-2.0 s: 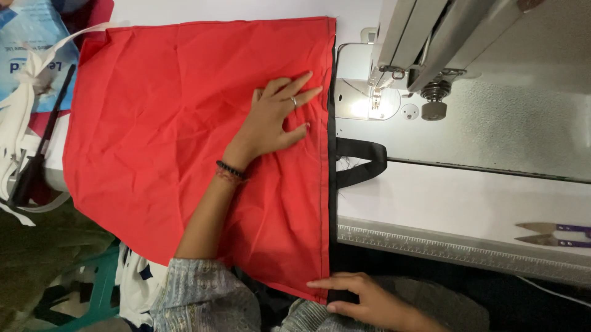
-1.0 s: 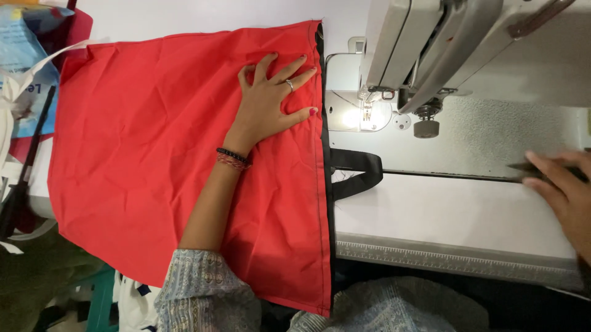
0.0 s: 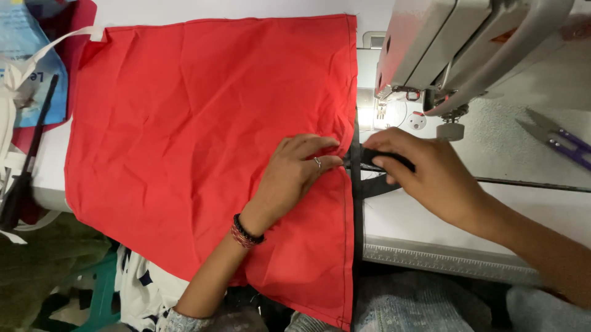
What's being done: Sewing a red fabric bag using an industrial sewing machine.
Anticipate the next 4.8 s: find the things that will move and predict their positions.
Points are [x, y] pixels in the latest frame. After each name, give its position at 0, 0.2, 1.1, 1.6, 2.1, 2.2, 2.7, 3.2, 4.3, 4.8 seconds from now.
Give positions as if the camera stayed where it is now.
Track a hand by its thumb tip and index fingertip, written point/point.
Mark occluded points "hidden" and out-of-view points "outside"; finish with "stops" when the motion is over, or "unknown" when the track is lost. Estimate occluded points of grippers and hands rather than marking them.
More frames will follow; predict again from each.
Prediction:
red fabric bag: [220, 157] [215, 160] [215, 159] [220, 157] [222, 159] [224, 158] [228, 157] [232, 160] [228, 188] [232, 196]
black webbing strap: [388, 159] [367, 158] [352, 158] [351, 158] [350, 158] [351, 157] [368, 153] [416, 165] [407, 153] [409, 154]
left hand: [328, 168]/[340, 158] [327, 170]/[339, 153] [328, 153]/[328, 132] [331, 165]/[333, 143] [335, 165]/[340, 145] [335, 165]/[341, 144] [337, 162]/[346, 149] [338, 169]/[362, 147] [342, 165]/[342, 158] [343, 172]/[333, 164]
right hand: [380, 166]/[375, 150] [367, 156]/[359, 146] [340, 152]/[340, 144] [345, 148]/[342, 142] [347, 145]/[343, 141] [347, 144]/[347, 140] [354, 165]/[352, 151] [352, 196]/[356, 165] [358, 194]/[355, 176] [356, 194]/[356, 178]

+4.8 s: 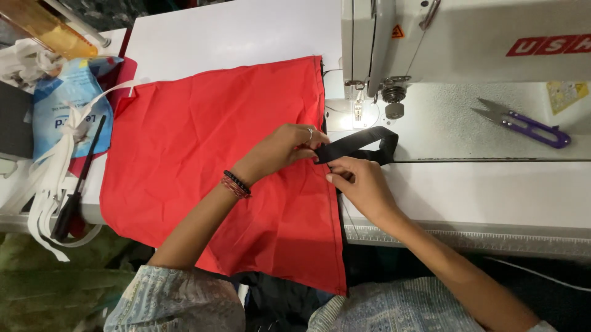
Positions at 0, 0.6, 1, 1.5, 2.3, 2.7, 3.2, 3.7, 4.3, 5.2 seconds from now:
red fabric bag: [226, 173] [227, 165] [227, 162] [225, 161] [168, 177] [186, 158] [180, 145] [195, 150] stops
black webbing strap: [368, 137] [365, 134] [366, 129] [368, 127] [319, 121] [340, 133] [361, 179] [361, 173] [360, 177] [361, 170]
left hand: [314, 154]/[306, 147] [308, 150]/[314, 145] [312, 149]/[321, 140] [315, 145]/[317, 140] [287, 119]/[288, 110] [300, 136]/[301, 129] [321, 142]/[331, 136] [325, 132]/[323, 126] [320, 129]/[320, 124] [322, 149]/[318, 128]
right hand: [329, 175]/[330, 164] [331, 174]/[331, 162] [326, 177]/[333, 164] [336, 172]/[337, 157] [277, 189]/[276, 160] [282, 202]/[277, 189] [342, 148]/[330, 132] [338, 147]/[337, 133] [331, 152]/[335, 143] [334, 153]/[339, 139]

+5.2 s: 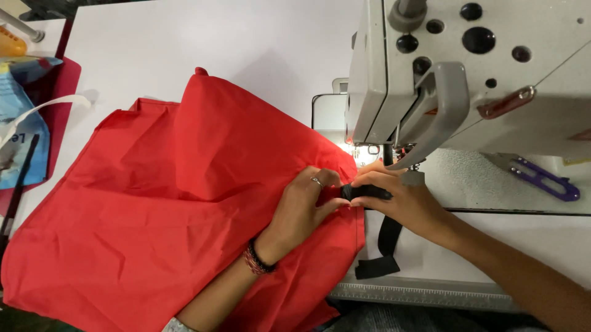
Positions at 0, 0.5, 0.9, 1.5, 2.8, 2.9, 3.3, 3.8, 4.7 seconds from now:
red fabric bag: [189, 212] [192, 214] [191, 213] [197, 207] [203, 180] [203, 179] [204, 179] [198, 176] [214, 204]
black webbing strap: [390, 231] [391, 231] [389, 231] [390, 237] [396, 208] [398, 210] [395, 212] [399, 214] [404, 217]
left hand: [342, 202]/[337, 178] [342, 210]/[344, 192] [342, 207]/[339, 176] [346, 213]/[339, 188] [347, 167]/[345, 155] [341, 166]/[340, 156] [344, 169]/[343, 159] [349, 168]/[333, 147] [363, 201]/[360, 172]
right hand: [354, 205]/[359, 187] [356, 207]/[354, 195] [354, 208]/[350, 186] [355, 212]/[350, 199] [365, 165]/[358, 155] [370, 165]/[359, 157] [364, 174]/[356, 155] [365, 185]/[354, 160] [376, 176]/[364, 163]

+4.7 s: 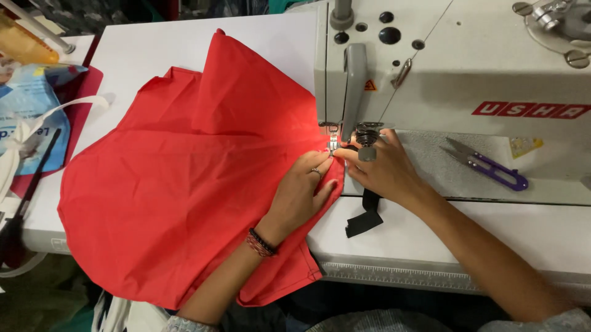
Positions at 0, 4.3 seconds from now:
red fabric bag: [203, 175] [200, 163]
black webbing strap: [370, 199] [364, 171]
right hand: [348, 164]/[337, 152] [570, 226]/[561, 209]

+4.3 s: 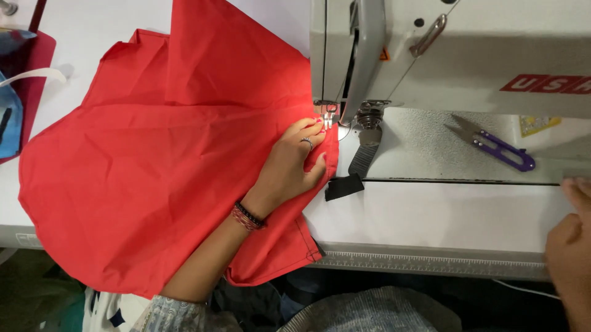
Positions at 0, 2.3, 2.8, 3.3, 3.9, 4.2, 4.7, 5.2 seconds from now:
red fabric bag: [180, 148] [167, 148] [159, 160] [154, 167] [156, 164] [156, 164] [161, 165] [172, 162]
black webbing strap: [364, 159] [364, 159] [364, 145] [318, 170] [318, 170] [318, 170] [318, 170] [355, 149]
purple thread snips: [492, 145] [492, 145] [458, 175] [340, 143] [324, 135] [329, 138] [367, 156] [341, 174]
left hand: [323, 157]/[323, 134] [313, 161]/[315, 135] [307, 170]/[306, 146] [312, 163]/[300, 125] [311, 161]/[300, 125] [312, 162]/[299, 123] [318, 167]/[301, 132] [315, 113]/[312, 114]

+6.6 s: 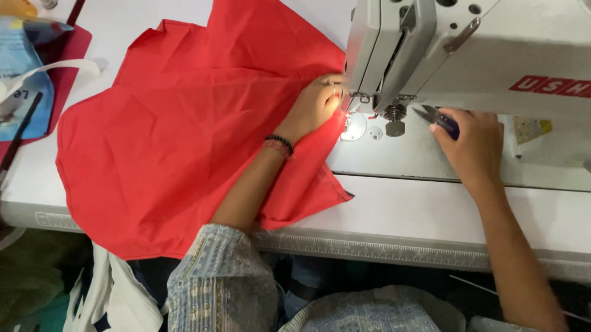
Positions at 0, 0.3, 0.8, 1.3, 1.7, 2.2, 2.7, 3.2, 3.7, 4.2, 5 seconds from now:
red fabric bag: [203, 134] [209, 134] [207, 131] [215, 135] [217, 136] [216, 139] [213, 140] [212, 144] [217, 144] [213, 143] [228, 142]
black webbing strap: hidden hidden hidden [357, 109] hidden hidden hidden hidden hidden hidden [380, 143]
left hand: [333, 96]/[343, 92] [332, 120]/[339, 106] [338, 122]/[332, 112] [341, 141]/[340, 105] [339, 133]/[335, 116] [340, 137]/[329, 124] [339, 135]/[331, 121] [337, 136]/[331, 120] [339, 138]/[332, 120] [344, 148]/[333, 137] [361, 183]/[349, 159]
right hand: [432, 125]/[443, 111] [392, 112]/[402, 118] [367, 127]/[372, 121] [368, 165]/[353, 151] [400, 120]/[403, 117] [359, 123]/[369, 127] [346, 127]/[349, 119] [346, 124]/[349, 123] [364, 141]/[370, 140] [454, 132]/[456, 115] [384, 152]/[383, 140]

